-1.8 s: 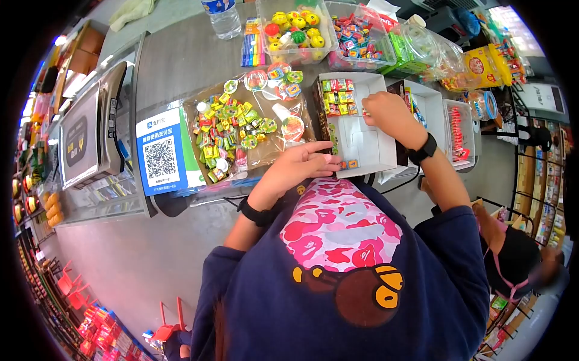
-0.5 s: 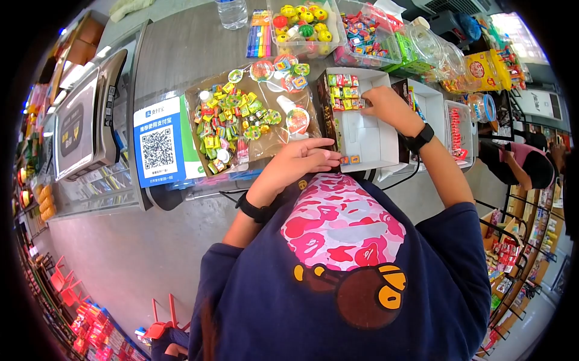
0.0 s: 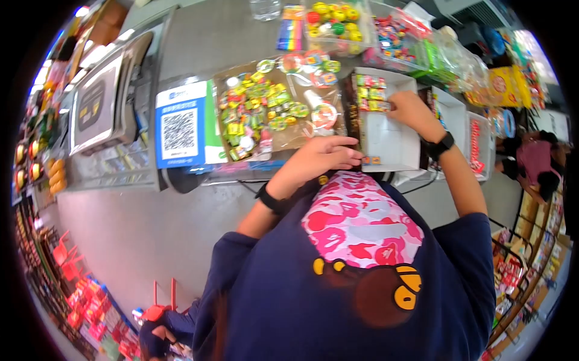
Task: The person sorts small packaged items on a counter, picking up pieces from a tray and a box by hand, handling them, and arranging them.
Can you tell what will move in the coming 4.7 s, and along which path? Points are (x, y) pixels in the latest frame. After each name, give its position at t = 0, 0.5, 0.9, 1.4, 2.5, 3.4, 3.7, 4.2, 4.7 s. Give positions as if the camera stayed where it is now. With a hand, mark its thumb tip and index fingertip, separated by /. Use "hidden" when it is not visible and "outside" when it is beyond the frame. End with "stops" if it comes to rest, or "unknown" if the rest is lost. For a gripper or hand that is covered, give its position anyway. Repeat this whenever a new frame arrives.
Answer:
green wrapped candy block: hidden hidden hidden hidden hidden (243, 103) (335, 110) (356, 119) (366, 122)
green wrapped candy block: hidden hidden hidden hidden hidden hidden (324, 115) (346, 131) (355, 127)
left hand: (351, 149)/(357, 141) (258, 131)/(247, 118) (250, 125)/(244, 118) (258, 128)/(259, 110) (254, 110)/(250, 97) (250, 109)/(243, 96) (321, 121)/(323, 95) (340, 127)/(346, 111) (342, 118)/(351, 124)
right hand: (389, 111)/(394, 105) (386, 128)/(385, 106) (378, 133)/(374, 113) (376, 136)/(370, 118) (372, 142)/(365, 126) (376, 140)/(369, 124) (359, 122)/(349, 108) (367, 116)/(360, 112) (378, 113)/(368, 108)

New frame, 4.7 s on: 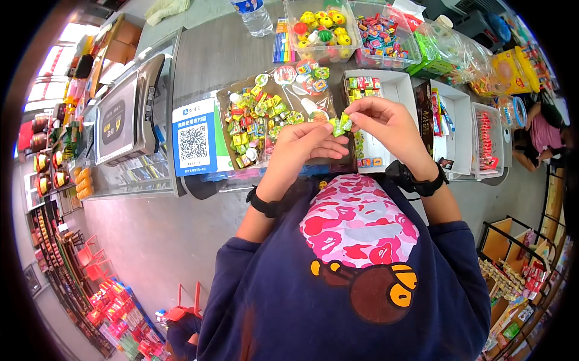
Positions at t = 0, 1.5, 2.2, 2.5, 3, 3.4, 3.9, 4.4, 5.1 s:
green wrapped candy block: (346, 123) hidden hidden (388, 94) (385, 96) stops
green wrapped candy block: (337, 129) (344, 148) hidden hidden hidden hidden hidden hidden hidden
left hand: (322, 122)/(335, 126) (343, 145)/(348, 152) (354, 144)/(362, 151) (353, 147)/(362, 154) (351, 147)/(361, 152) (350, 148)/(361, 153) stops
right hand: (355, 112)/(347, 109) (351, 158)/(351, 143) (389, 98)/(389, 84) (390, 96)/(387, 82) (391, 93)/(387, 84) (388, 92)/(384, 84) (388, 108)/(390, 97) (384, 113)/(390, 106) (382, 128)/(388, 119)

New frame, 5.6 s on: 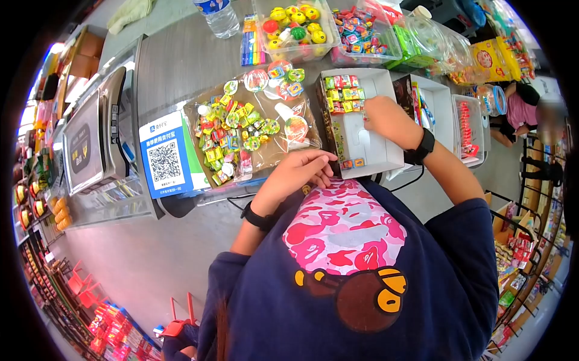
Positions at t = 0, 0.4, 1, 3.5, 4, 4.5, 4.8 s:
right hand: (367, 122)/(370, 112) (367, 108)/(369, 99) (371, 98)/(369, 85) (342, 105)/(359, 88) (355, 114)/(368, 88) (356, 123)/(365, 91) (352, 127)/(359, 95)

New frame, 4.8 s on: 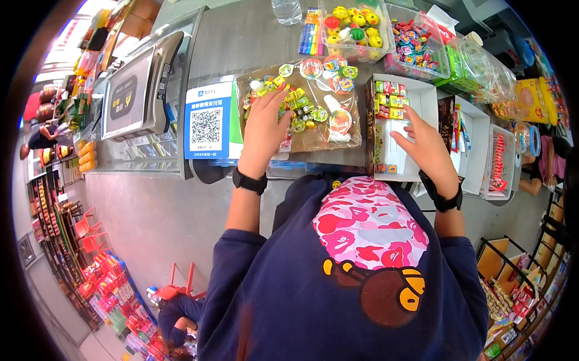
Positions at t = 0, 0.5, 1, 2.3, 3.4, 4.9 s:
yellow wrapped candy block: hidden hidden hidden hidden (375, 138) (397, 103)
left hand: (289, 111)/(285, 92) (295, 105)/(289, 93) (298, 103)/(293, 87) (309, 102)/(301, 93) (367, 135)/(372, 126) (349, 126)/(372, 135)
right hand: (393, 131)/(405, 103) (391, 132)/(401, 108) (391, 134)/(397, 114) (399, 135)/(403, 119) (379, 143)/(379, 122) (402, 112)/(394, 91)

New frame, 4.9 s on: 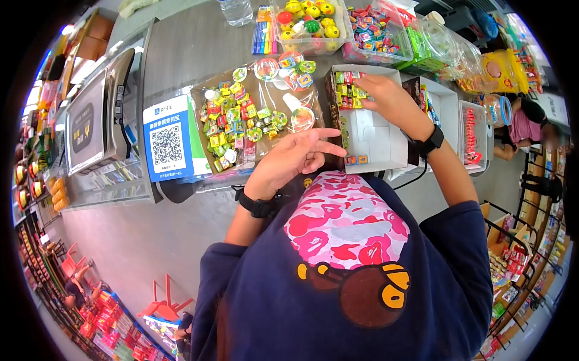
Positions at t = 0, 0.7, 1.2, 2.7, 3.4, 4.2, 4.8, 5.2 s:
right hand: (366, 101)/(356, 80) (361, 99)/(357, 84) (361, 101)/(354, 90) (362, 95)/(355, 89) (360, 93)/(358, 86) (354, 136)/(354, 122) (361, 141)/(361, 133) (363, 142)/(362, 134)

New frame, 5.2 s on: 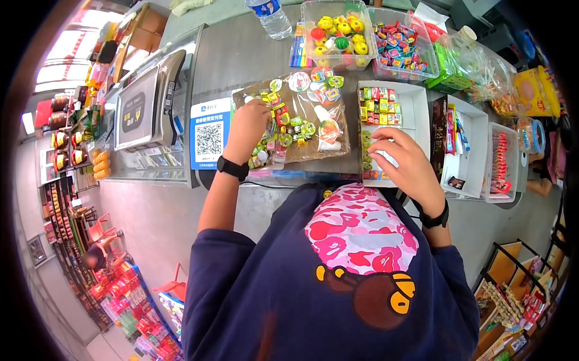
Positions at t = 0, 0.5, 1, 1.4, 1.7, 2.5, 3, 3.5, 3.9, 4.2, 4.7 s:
round green-lidded candy cup: hidden (360, 156) (376, 150) (371, 151) (368, 151) (368, 151) (368, 151) (368, 151) hidden hidden hidden
small white candy cup: hidden (359, 162) (336, 154) (337, 153) (348, 159) (334, 146) (330, 146) (330, 146) hidden hidden hidden
round green-lidded candy cup: (285, 140) (285, 140) (285, 140) (285, 140) (285, 140) (285, 140) (285, 140) (287, 139) (286, 139) (289, 144) (318, 142)
left hand: (268, 112)/(268, 109) (354, 157)/(361, 154) (335, 155)/(340, 148) (335, 159)/(339, 151) (341, 161)/(343, 152) (333, 150)/(336, 140) (286, 140)/(281, 125) (290, 145)/(286, 131) (290, 143)/(281, 131) (298, 145)/(288, 136) (313, 146)/(322, 124)
right hand: (376, 155)/(376, 147) (363, 166)/(356, 143) (382, 147)/(379, 141) (374, 149)/(378, 147) (376, 147)/(375, 145) (377, 150)/(379, 149) (374, 154)/(377, 154) (373, 147)/(378, 143) (323, 132)/(311, 120) (313, 129)/(307, 119) (327, 144)/(333, 138)

